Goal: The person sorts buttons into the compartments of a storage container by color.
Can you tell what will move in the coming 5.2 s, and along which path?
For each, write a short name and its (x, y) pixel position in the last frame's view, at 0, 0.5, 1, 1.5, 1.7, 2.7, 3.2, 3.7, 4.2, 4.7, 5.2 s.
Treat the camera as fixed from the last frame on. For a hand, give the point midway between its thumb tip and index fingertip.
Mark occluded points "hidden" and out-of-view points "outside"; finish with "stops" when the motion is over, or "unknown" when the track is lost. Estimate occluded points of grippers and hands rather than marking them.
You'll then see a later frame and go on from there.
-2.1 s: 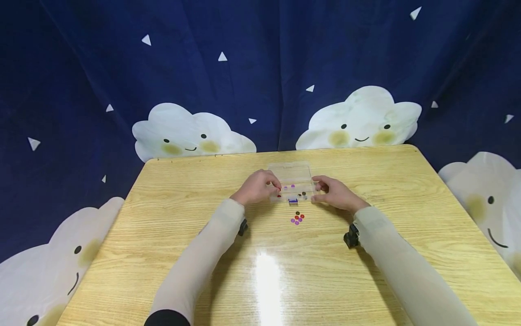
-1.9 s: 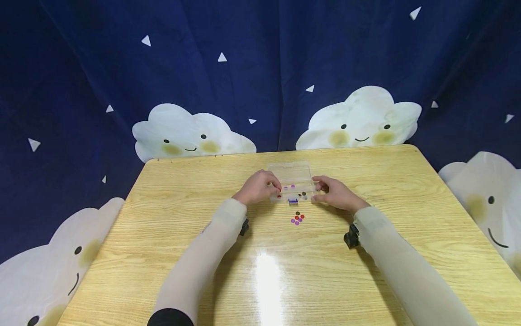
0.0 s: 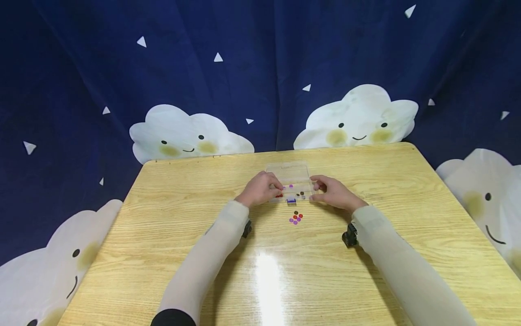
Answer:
left hand: (283, 190) (285, 193) (284, 196) (287, 201) (287, 201) (294, 216) stops

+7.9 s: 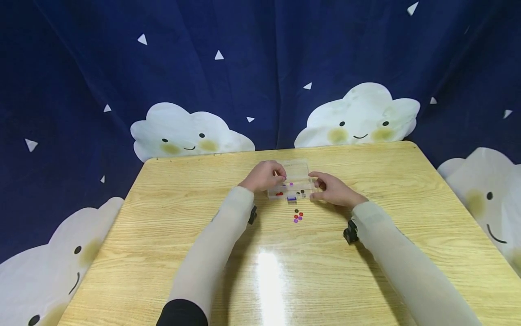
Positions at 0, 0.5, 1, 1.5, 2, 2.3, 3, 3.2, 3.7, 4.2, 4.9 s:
left hand: (287, 180) (288, 180) (288, 181) (288, 181) (287, 182) (288, 182) (290, 184) (292, 193) (298, 208) (299, 210) (301, 213)

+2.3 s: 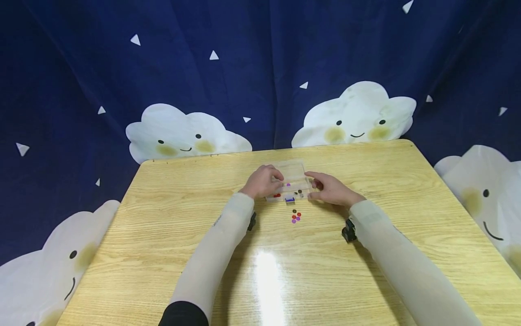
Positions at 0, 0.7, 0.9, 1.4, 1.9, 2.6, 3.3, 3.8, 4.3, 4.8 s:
left hand: (285, 182) (288, 184) (289, 193) (296, 208) (296, 210) (298, 213) (297, 213) (296, 215) (298, 215) (297, 210)

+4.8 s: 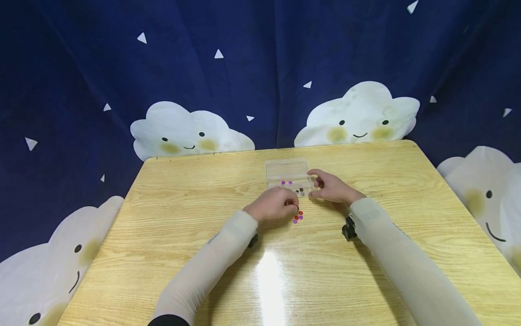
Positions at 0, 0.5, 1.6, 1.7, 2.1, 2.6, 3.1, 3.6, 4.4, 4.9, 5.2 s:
dark brown button: (298, 209) (297, 197) (299, 184) (300, 184) (302, 188) stops
left hand: (299, 209) (299, 199) (299, 184) (300, 184) (304, 187) (304, 188) (306, 197) (298, 219) (301, 223) stops

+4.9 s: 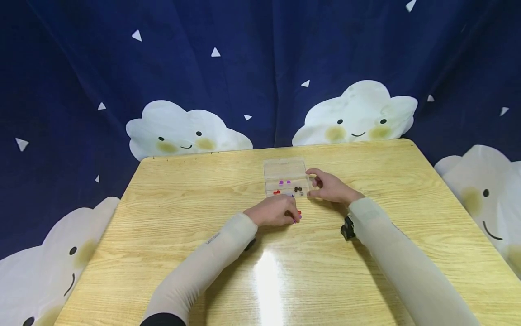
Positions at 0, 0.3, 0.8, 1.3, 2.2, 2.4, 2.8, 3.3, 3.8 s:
purple button: hidden hidden (295, 220) (294, 218) (288, 208) (286, 202) (282, 184) (283, 178) (284, 179)
left hand: (299, 223) (299, 223) (299, 223) (297, 220) (290, 206) (287, 200) (283, 184) (284, 178) (285, 179)

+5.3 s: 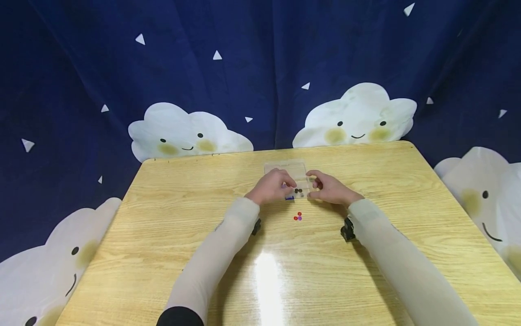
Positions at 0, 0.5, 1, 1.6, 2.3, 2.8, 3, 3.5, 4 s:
left hand: (296, 189) (304, 205) (305, 215) (304, 218) stops

